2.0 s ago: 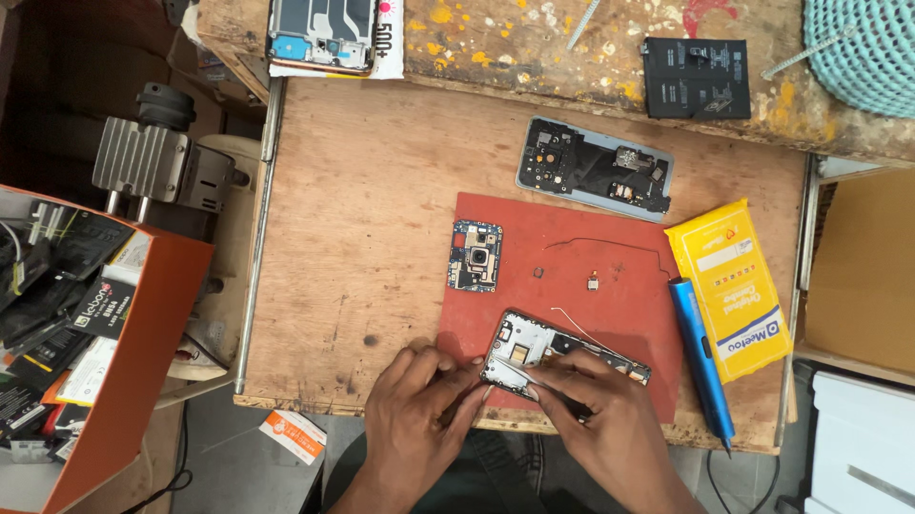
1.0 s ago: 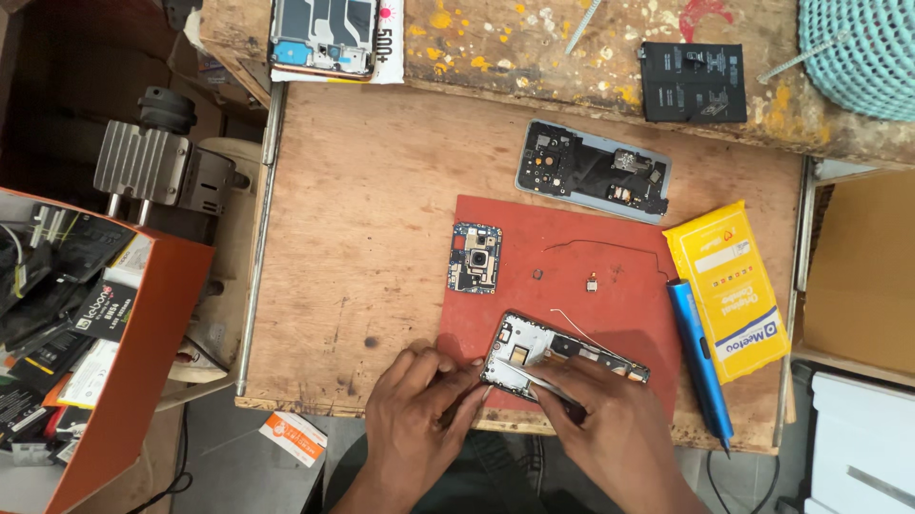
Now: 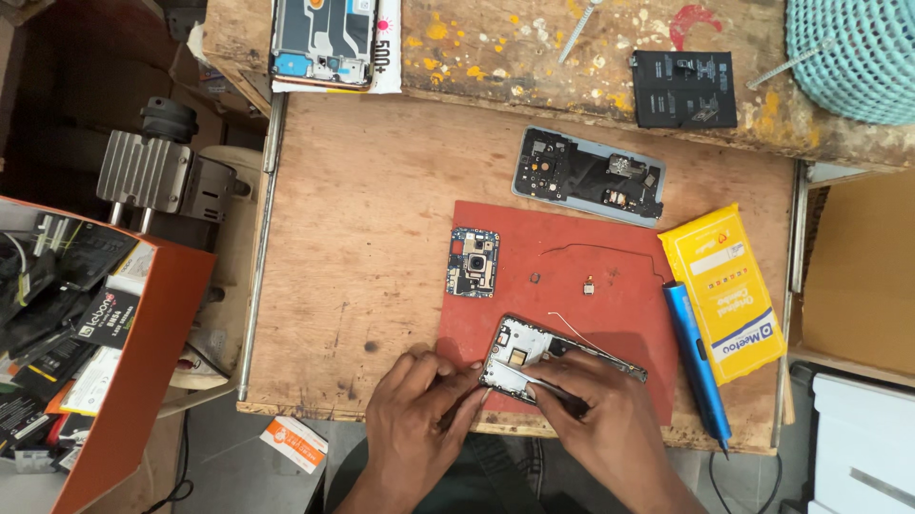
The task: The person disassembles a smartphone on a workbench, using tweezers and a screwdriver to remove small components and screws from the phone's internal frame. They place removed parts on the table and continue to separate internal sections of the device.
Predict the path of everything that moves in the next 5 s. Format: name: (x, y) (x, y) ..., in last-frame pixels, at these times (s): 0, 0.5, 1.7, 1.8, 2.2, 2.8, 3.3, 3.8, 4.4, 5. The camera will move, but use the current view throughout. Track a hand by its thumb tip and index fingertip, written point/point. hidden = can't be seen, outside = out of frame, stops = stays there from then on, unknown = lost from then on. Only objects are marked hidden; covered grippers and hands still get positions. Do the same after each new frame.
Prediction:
metal tweezers: (545, 384) (545, 384) (540, 393) (540, 392) (541, 389) (542, 391) (540, 419) (537, 423) (541, 430) (536, 430)
left hand: (483, 395)/(477, 369) (482, 394)/(477, 368) (482, 392)/(476, 367) (482, 392)/(476, 368) (482, 392)/(473, 367) (482, 392)/(476, 368) (483, 394)/(474, 374) (496, 415)/(501, 322) (510, 424)/(514, 325) (507, 424)/(511, 326)
right hand: (538, 391)/(531, 367) (536, 393)/(532, 367) (535, 402)/(527, 372) (535, 402)/(527, 372) (536, 394)/(529, 368) (533, 398)/(528, 370) (529, 423)/(537, 394) (535, 434)/(535, 401) (536, 442)/(536, 413) (529, 442)/(531, 411)

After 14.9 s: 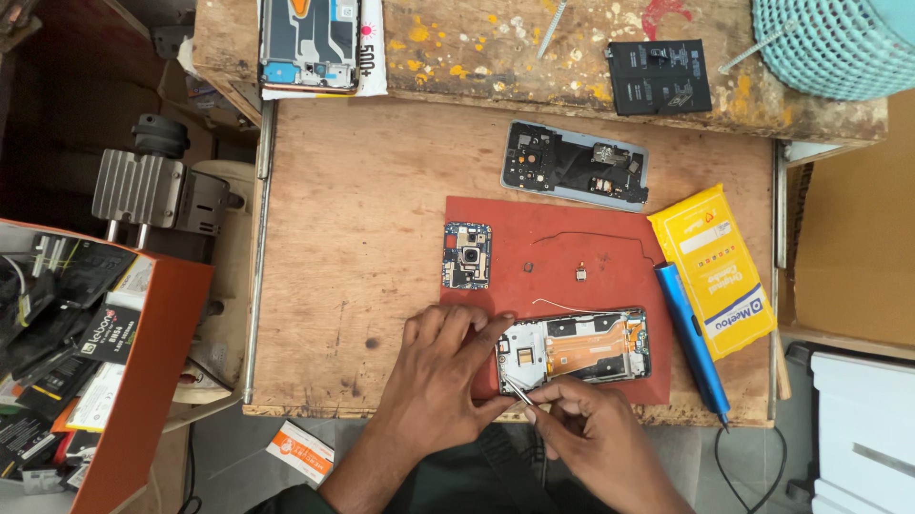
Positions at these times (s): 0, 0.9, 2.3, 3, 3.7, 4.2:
metal tweezers: (540, 413) (546, 411) (566, 380) (540, 333) (586, 351) (644, 383)
small translucent plastic piece: hidden hidden (537, 343) (504, 295) stops
left hand: (510, 412)/(506, 316) (512, 411)/(508, 316) (510, 409)/(508, 315) (498, 353)/(484, 285) (493, 345)/(498, 283) (513, 409)/(502, 315)
right hand: (533, 418)/(522, 402) (540, 412)/(523, 404) (554, 375)/(544, 362) (543, 345)/(532, 316) (584, 360)/(580, 333) (652, 380)/(627, 355)

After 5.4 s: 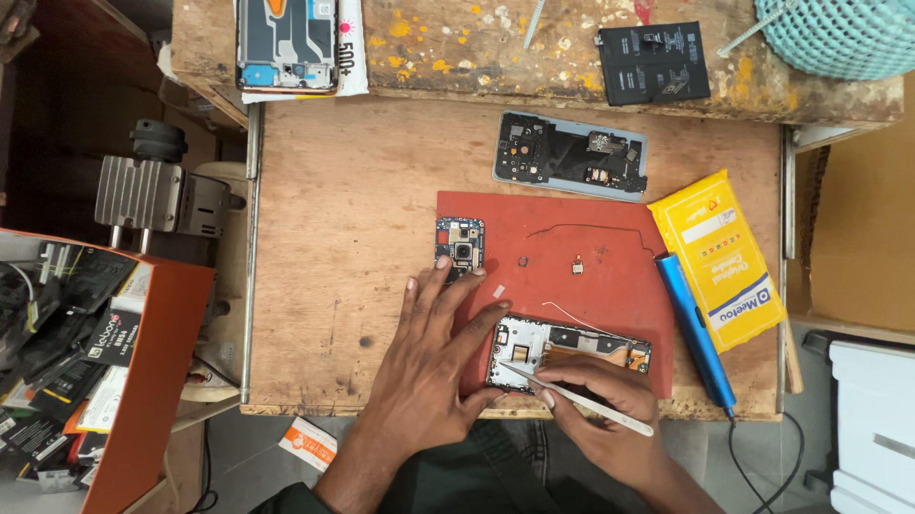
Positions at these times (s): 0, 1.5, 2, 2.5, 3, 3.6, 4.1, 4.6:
opened smartphone frame with orange flex cable: (570, 363) (570, 363) (569, 363) (570, 365) (581, 385) (542, 370) (542, 377) (539, 387)
metal tweezers: (576, 398) (567, 378) (565, 377) (566, 377) (593, 397) (558, 396) (559, 370) (557, 370)
left hand: (496, 402)/(506, 306) (495, 402)/(507, 308) (495, 402)/(510, 308) (497, 403)/(511, 310) (552, 440)/(541, 317) (545, 355)/(552, 290) (551, 355)/(549, 294) (534, 346)/(547, 292)
right hand: (545, 393)/(540, 371) (566, 387)/(564, 369) (565, 382)/(559, 362) (566, 383)/(558, 365) (586, 399)/(584, 387) (543, 383)/(552, 364) (557, 381)/(560, 356) (556, 379)/(558, 350)

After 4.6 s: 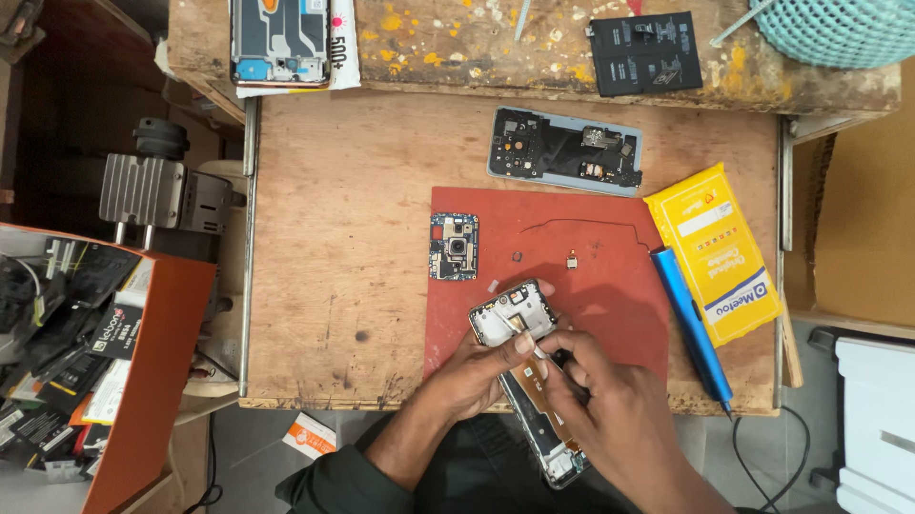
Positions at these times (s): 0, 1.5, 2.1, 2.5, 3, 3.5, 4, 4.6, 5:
metal tweezers: (552, 366) (562, 392) (555, 356) (550, 359) (551, 357) (557, 399) (549, 356) (554, 337) (568, 327)
left hand: (529, 342)/(543, 289) (531, 339)/(542, 291) (533, 341)/(544, 291) (535, 342)/(541, 289) (536, 341)/(544, 292) (537, 345)/(550, 298) (536, 340)/(545, 296) (536, 345)/(546, 304) (539, 350)/(552, 325)
right hand: (551, 375)/(553, 346) (532, 371)/(546, 340) (551, 367)/(550, 333) (547, 373)/(551, 334) (546, 369)/(536, 342) (533, 376)/(545, 344) (543, 371)/(540, 337) (549, 356)/(546, 321) (568, 345)/(551, 311)

